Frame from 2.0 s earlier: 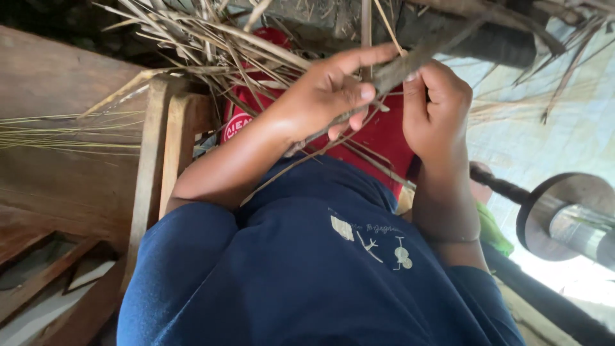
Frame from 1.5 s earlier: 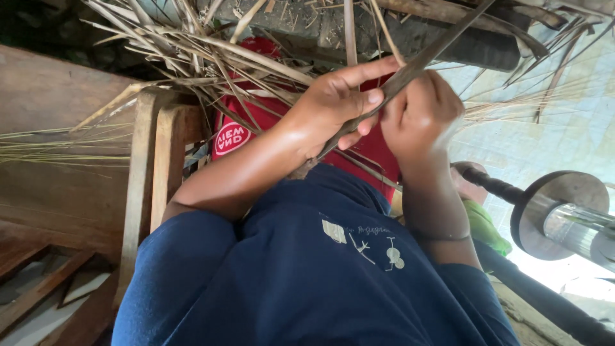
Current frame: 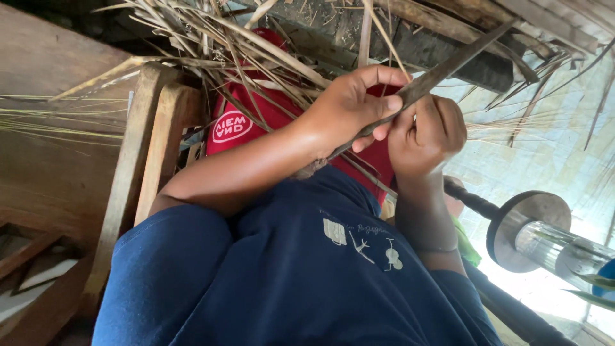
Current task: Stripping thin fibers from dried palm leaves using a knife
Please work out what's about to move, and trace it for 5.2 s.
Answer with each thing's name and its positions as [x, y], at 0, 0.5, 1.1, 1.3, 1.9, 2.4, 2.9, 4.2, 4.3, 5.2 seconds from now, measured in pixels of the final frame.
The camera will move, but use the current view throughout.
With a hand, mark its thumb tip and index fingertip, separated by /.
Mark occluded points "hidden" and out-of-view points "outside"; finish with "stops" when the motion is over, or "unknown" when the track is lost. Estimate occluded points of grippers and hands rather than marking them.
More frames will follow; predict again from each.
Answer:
long metal knife: [411, 92] [418, 85] [413, 77] [408, 77] [411, 98] [377, 62] [400, 105] [399, 95] [393, 86] [357, 53]
thin dried palm leaf rib: [404, 69] [397, 64] [391, 69] [385, 66] [395, 79] [386, 74] [378, 85] [387, 75] [380, 68] [382, 75]
left hand: [399, 101]/[408, 89] [392, 101]/[402, 50] [388, 95]/[411, 66] [384, 94]/[408, 65] [387, 106]/[405, 76] [359, 76]/[377, 48] [372, 114]/[394, 89] [371, 105]/[386, 74] [368, 96]/[382, 68] [342, 66]/[355, 28]
right hand: [419, 91]/[413, 90] [420, 99]/[410, 103] [415, 100]/[397, 106] [399, 105]/[398, 97] [401, 101]/[399, 107] [394, 100]/[392, 101] [389, 115]/[379, 112] [373, 108]/[392, 126] [372, 103]/[381, 116] [388, 104]/[381, 107]

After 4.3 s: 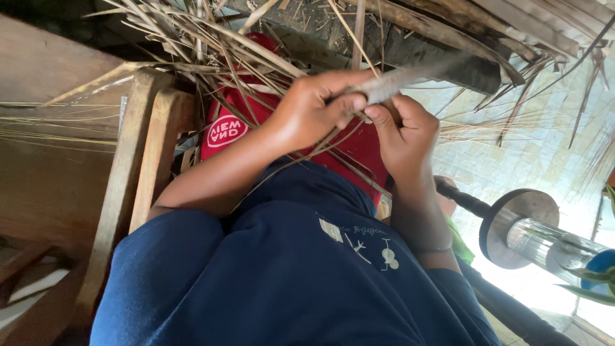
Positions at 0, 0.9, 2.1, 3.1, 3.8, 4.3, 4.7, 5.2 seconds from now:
long metal knife: [386, 86] [351, 54] [394, 109] [384, 111] [393, 88] [389, 97] [384, 108] [375, 104]
thin dried palm leaf rib: [373, 69] [376, 76] [390, 79] [385, 79] [388, 70] [387, 72] [381, 77] [364, 85]
left hand: [362, 96]/[375, 69] [337, 67]/[349, 30] [372, 118]/[396, 87] [367, 119]/[388, 88] [372, 100]/[382, 69] [370, 108]/[388, 81] [368, 117]/[383, 83] [356, 113]/[373, 99]
right hand: [366, 103]/[375, 116] [382, 104]/[375, 107] [401, 95]/[389, 111] [394, 102]/[385, 108] [400, 98]/[388, 110] [391, 96]/[391, 95] [379, 103]/[388, 86] [387, 103]/[382, 107]

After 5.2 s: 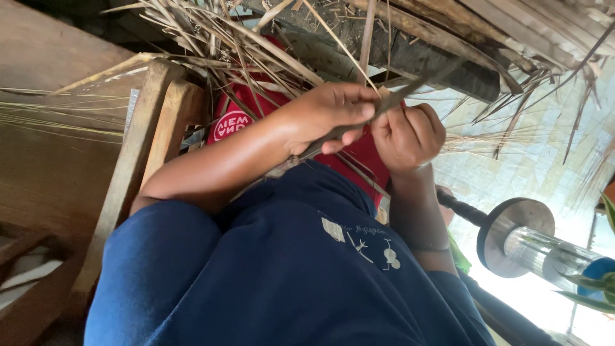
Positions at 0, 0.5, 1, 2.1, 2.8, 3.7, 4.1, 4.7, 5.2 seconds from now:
long metal knife: [382, 106] [367, 81] [396, 99] [395, 92] [400, 89] [410, 127] [408, 107] [404, 113] [418, 105]
thin dried palm leaf rib: [373, 86] [380, 81] [395, 77] [398, 73] [406, 68] [402, 97] [403, 84] [398, 86] [402, 82]
left hand: [365, 113]/[381, 101] [361, 87]/[373, 78] [381, 109]/[403, 83] [373, 100]/[395, 77] [378, 95]/[402, 74] [385, 125]/[408, 105] [388, 109]/[402, 88] [385, 116]/[404, 94] [396, 112]/[408, 86]
right hand: [395, 104]/[389, 109] [390, 98]/[394, 92] [399, 98]/[390, 104] [419, 108]/[401, 117] [413, 102]/[398, 114] [410, 121]/[384, 111] [408, 109]/[401, 123] [407, 112]/[397, 114] [411, 116]/[393, 125]

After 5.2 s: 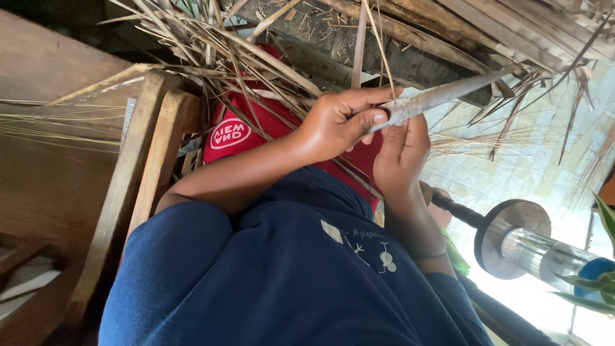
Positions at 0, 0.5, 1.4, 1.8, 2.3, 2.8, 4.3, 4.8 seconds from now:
long metal knife: [408, 107] [395, 117] [376, 97] [376, 95] [371, 78] [368, 75] [367, 69] [372, 72]
thin dried palm leaf rib: [392, 85] [387, 90] [369, 78] [370, 86] [358, 68] [355, 64] [353, 62] [360, 61]
left hand: [387, 114]/[398, 88] [376, 123]/[399, 99] [358, 105]/[377, 81] [357, 103]/[379, 86] [352, 88]/[365, 76] [354, 87]/[362, 81] [357, 81]/[361, 81] [363, 85]/[365, 78]
right hand: [402, 118]/[385, 127] [390, 114]/[386, 141] [387, 112]/[376, 133] [377, 126]/[375, 142] [365, 118]/[366, 114] [375, 115]/[367, 110] [383, 123]/[370, 113] [372, 121]/[361, 121]

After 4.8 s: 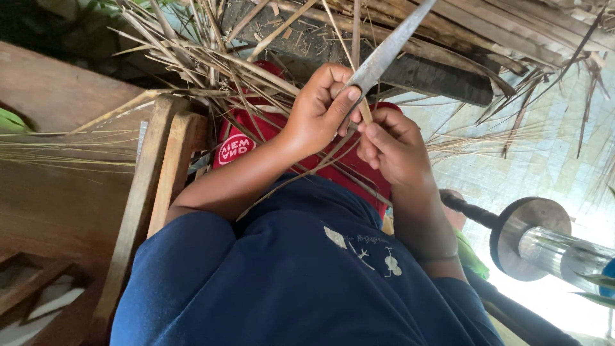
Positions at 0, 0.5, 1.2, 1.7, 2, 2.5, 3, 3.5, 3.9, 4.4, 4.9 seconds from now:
long metal knife: [363, 79] [366, 60] [423, 56] [466, 77] [454, 84] [444, 91] [448, 87] [435, 87] [435, 92] [409, 80] [391, 49]
thin dried palm leaf rib: [352, 69] [369, 67] [401, 54] [459, 49] [447, 49] [458, 55] [448, 54] [424, 57] [414, 61] [375, 63] [395, 59]
left hand: [356, 92]/[357, 85] [357, 71]/[364, 65] [402, 78]/[403, 71] [436, 91]/[461, 61] [431, 94]/[454, 64] [420, 99]/[447, 70] [431, 92]/[451, 66] [412, 95]/[432, 72] [415, 98]/[437, 73] [394, 87]/[408, 67] [385, 68]/[386, 49]
right hand: [368, 126]/[358, 126] [376, 92]/[382, 95] [426, 120]/[410, 133] [462, 85]/[471, 87] [484, 75]/[472, 83] [459, 78]/[448, 97] [444, 80]/[449, 83] [437, 84]/[434, 94] [433, 90]/[426, 82] [390, 87]/[398, 93] [406, 90]/[400, 93]

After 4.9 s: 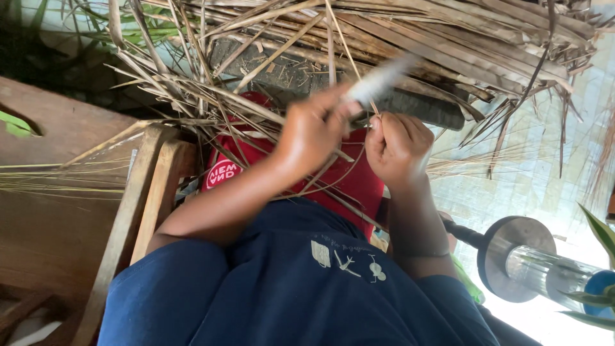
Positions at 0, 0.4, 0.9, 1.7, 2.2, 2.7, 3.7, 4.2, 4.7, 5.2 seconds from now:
long metal knife: [363, 91] [355, 82] [370, 88] [390, 108] [389, 138] [388, 132] [389, 123] [378, 105] [371, 110] [387, 118]
thin dried palm leaf rib: [369, 98] [378, 96] [379, 95] [374, 92] [382, 112] [388, 103] [385, 102] [379, 105] [445, 88] [424, 120]
left hand: [359, 108]/[359, 91] [349, 91]/[358, 66] [358, 96]/[371, 79] [364, 119]/[371, 106] [363, 141]/[389, 124] [369, 139]/[391, 115] [371, 131]/[390, 107] [362, 116]/[375, 85] [357, 114]/[369, 92] [378, 122]/[388, 103]
right hand: [380, 126]/[377, 128] [392, 116]/[393, 138] [389, 114]/[377, 117] [397, 137]/[396, 156] [394, 134]/[390, 129] [394, 124]/[388, 136] [396, 130]/[396, 132] [392, 131]/[390, 131] [418, 106]/[412, 102] [397, 114]/[408, 116]

